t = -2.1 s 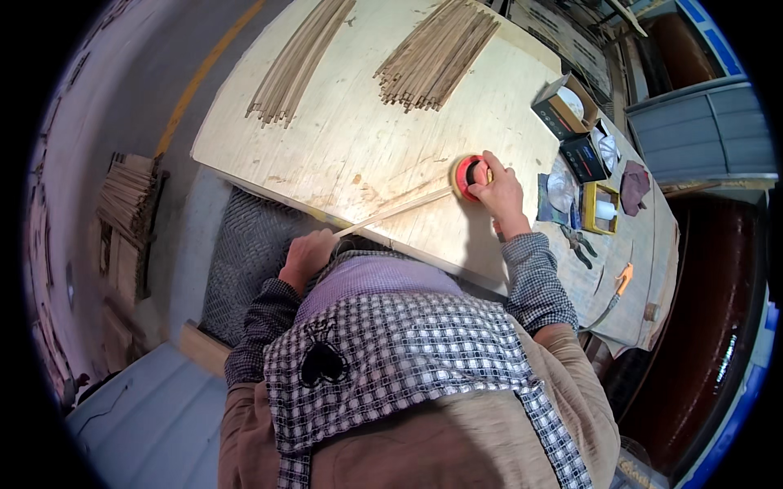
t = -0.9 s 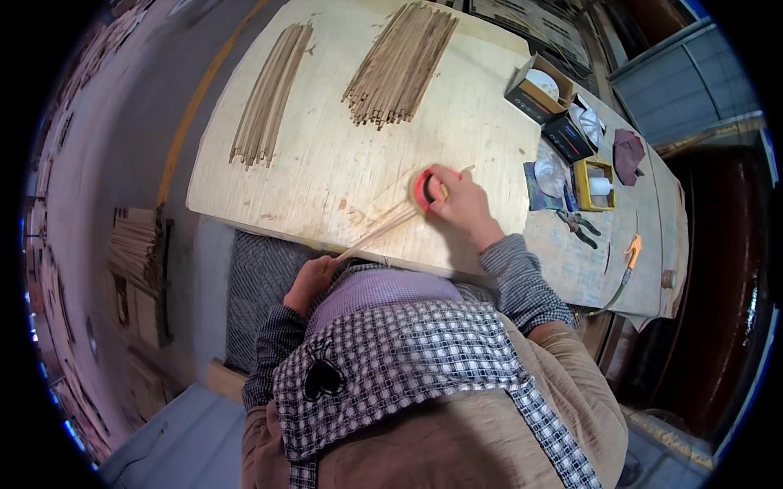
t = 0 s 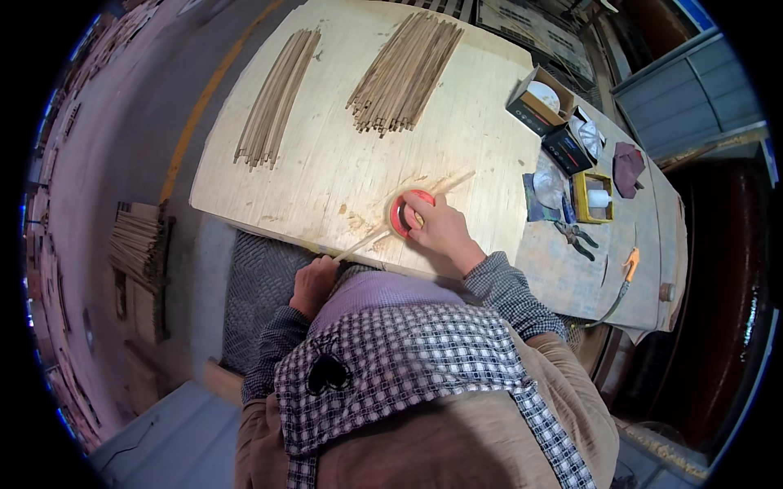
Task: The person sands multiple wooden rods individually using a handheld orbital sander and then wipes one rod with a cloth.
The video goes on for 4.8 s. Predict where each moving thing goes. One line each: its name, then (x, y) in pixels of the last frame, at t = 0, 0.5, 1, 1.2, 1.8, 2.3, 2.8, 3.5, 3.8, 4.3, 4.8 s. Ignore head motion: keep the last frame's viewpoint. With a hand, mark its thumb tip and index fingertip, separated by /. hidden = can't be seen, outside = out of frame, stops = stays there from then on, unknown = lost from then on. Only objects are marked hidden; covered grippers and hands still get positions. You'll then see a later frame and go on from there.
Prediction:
red handheld orbital sander: (412, 214) (413, 214) (411, 207) (363, 242) (456, 182) (372, 236) (381, 231) (429, 197) (427, 193) (428, 199) (434, 194)
right hand: (417, 226)/(412, 192) (423, 224)/(417, 191) (414, 222)/(413, 182) (373, 254)/(356, 227) (461, 191)/(467, 153) (380, 250)/(363, 224) (389, 246)/(375, 212) (430, 207)/(433, 168) (428, 203)/(433, 169) (435, 208)/(436, 177) (441, 202)/(442, 173)

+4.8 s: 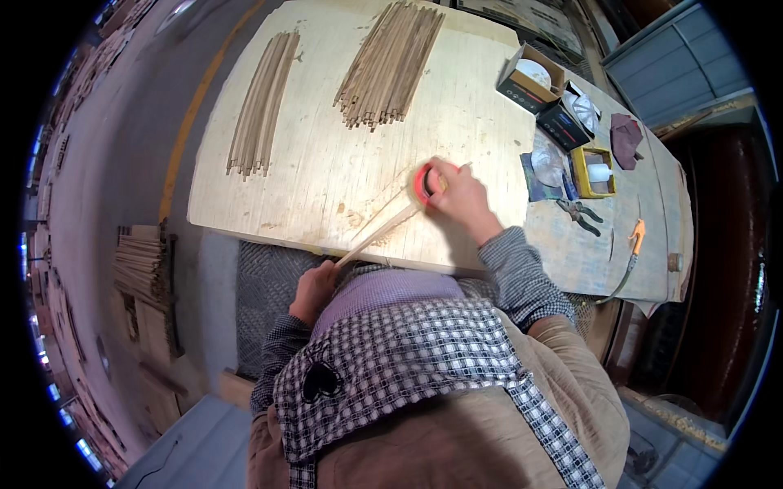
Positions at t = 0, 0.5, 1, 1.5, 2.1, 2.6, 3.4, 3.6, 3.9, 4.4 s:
red handheld orbital sander: (431, 185) (386, 221) (436, 180) (376, 228) (452, 171) (457, 170) (403, 203) (448, 172) (406, 198) (408, 200)
thin wooden rod: (404, 215) (409, 206) (401, 210) (405, 201) (404, 211) (401, 211) (418, 196) (401, 211) (406, 203) (404, 204)
left hand: (338, 267)/(330, 275) (339, 266)/(332, 271) (338, 264)/(331, 271) (339, 263)/(330, 266) (340, 265)/(329, 270) (339, 262)/(332, 269) stops
right hand: (439, 192)/(437, 162) (383, 228)/(375, 210) (439, 188)/(439, 161) (371, 238)/(361, 220) (453, 172)/(453, 155) (464, 174)/(465, 149) (401, 212)/(395, 191) (451, 172)/(452, 149) (406, 209)/(401, 186) (407, 205)/(403, 188)

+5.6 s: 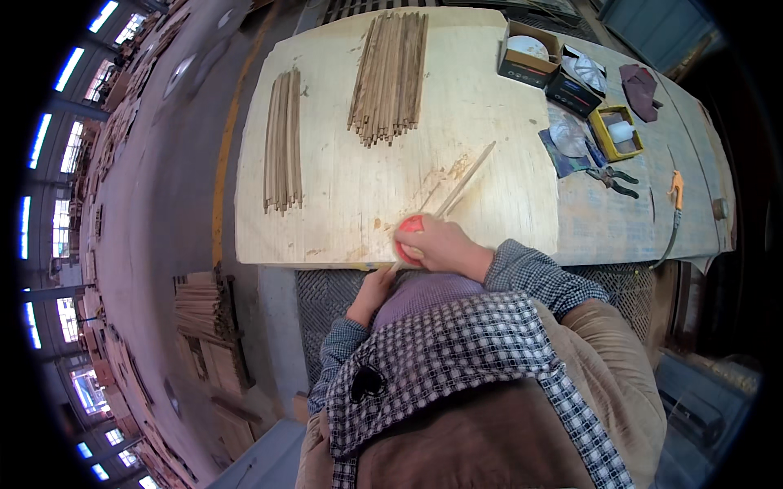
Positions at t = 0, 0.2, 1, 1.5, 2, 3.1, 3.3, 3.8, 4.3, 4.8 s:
red handheld orbital sander: (412, 240) (426, 221) (435, 208) (427, 221) (469, 180) (503, 205) (503, 214) (503, 215) (499, 200) (426, 228)
thin wooden rod: (445, 205) (446, 202) (441, 207) (450, 200) (443, 216) (352, 212) (433, 128) (439, 189) (402, 251) (411, 253)
left hand: (393, 270)/(393, 274) (389, 273)/(387, 278) (389, 275)/(381, 280) (387, 273)/(380, 279) (389, 276)/(384, 279) (346, 204)/(307, 148) (442, 161)/(435, 138) (403, 231)/(394, 232) (378, 287)/(369, 280) (391, 284)/(384, 289)
right hand: (416, 249)/(403, 232) (428, 231)/(418, 212) (438, 215)/(429, 196) (431, 233)/(419, 210) (471, 180)/(467, 158) (507, 217)/(520, 164) (506, 225)/(514, 173) (503, 225)/(507, 179) (503, 210)/(511, 162) (437, 235)/(420, 203)

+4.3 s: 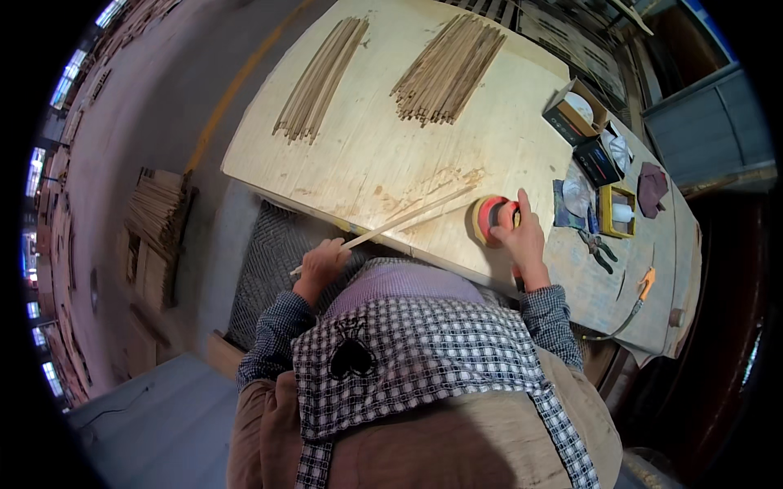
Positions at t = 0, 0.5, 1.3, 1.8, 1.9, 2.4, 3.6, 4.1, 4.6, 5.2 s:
red handheld orbital sander: (497, 220) (423, 215) (451, 204) (469, 195) (447, 204) (445, 203) (443, 204) (441, 203) (410, 222) (421, 210)
thin wooden rod: (385, 227) (394, 233) (397, 229) (400, 232) (399, 231) (401, 229) (410, 225) (409, 226) (420, 215) (418, 215)
left hand: (349, 252)/(342, 242) (362, 254)/(353, 256) stops
right hand: (496, 231)/(522, 192) (431, 226)/(429, 189) (454, 215)/(456, 185) (466, 208)/(474, 170) (448, 219)/(451, 180) (446, 217)/(447, 182) (447, 214)/(446, 183) (448, 216)/(448, 182) (417, 234)/(406, 207) (422, 221)/(416, 197)

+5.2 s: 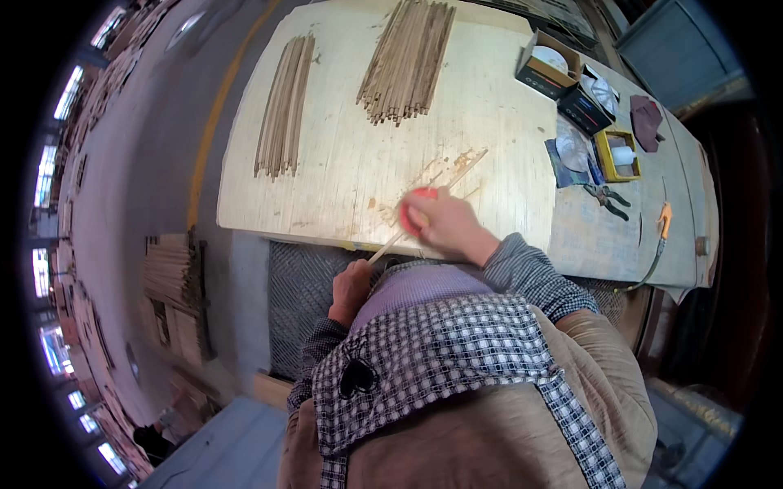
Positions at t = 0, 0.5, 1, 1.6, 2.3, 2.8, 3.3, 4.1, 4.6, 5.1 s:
red handheld orbital sander: (418, 211) (467, 171) (412, 220) (410, 227) (403, 233) (479, 160) (526, 168) (512, 126) (521, 130) (521, 130)
thin wooden rod: (420, 214) (419, 223) (427, 217) (423, 213) (425, 207) (425, 211) (372, 196) (288, 135) (309, 102) (324, 86)
left hand: (371, 272)/(366, 273) (371, 272)/(368, 275) (366, 278)/(367, 279) (365, 268)/(361, 273) (369, 266)/(364, 270) (371, 265)/(368, 276) (359, 273)/(357, 278) (305, 195)/(300, 181) (302, 148)/(300, 142) (315, 151)/(310, 144)
right hand: (422, 222)/(409, 200) (472, 175)/(469, 151) (416, 223)/(412, 217) (415, 237)/(399, 212) (406, 245)/(389, 225) (480, 164)/(479, 135) (527, 174)/(540, 128) (534, 180)/(552, 150) (528, 326)/(555, 311) (588, 297)/(594, 295)

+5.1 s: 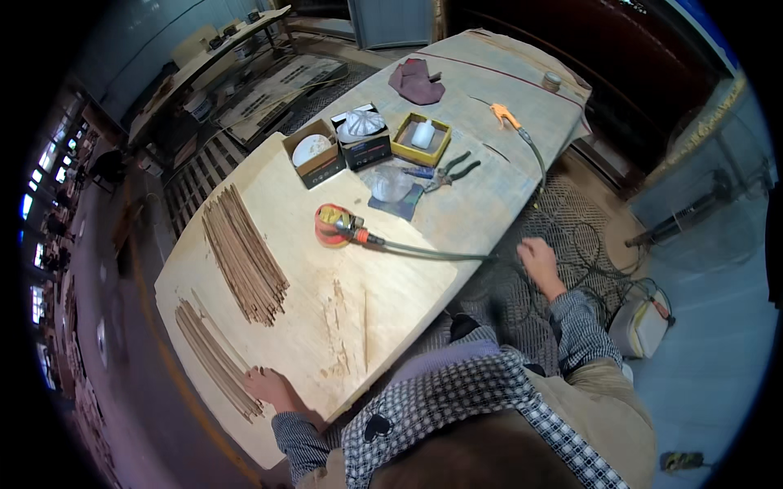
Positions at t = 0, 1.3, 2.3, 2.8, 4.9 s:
thin wooden rod: (221, 334) (234, 354) stops
maroon and red cloth: (416, 82) (624, 230) (613, 291) (624, 322) (546, 381)
left hand: (264, 374)/(257, 373) (369, 307)/(358, 299) (555, 288)/(557, 263) (560, 282)/(568, 254) (542, 363)/(548, 356)
right hand: (518, 247)/(522, 239) (616, 202)/(617, 202) (550, 374)/(554, 366) (607, 313)/(608, 298) (487, 335)/(470, 332)

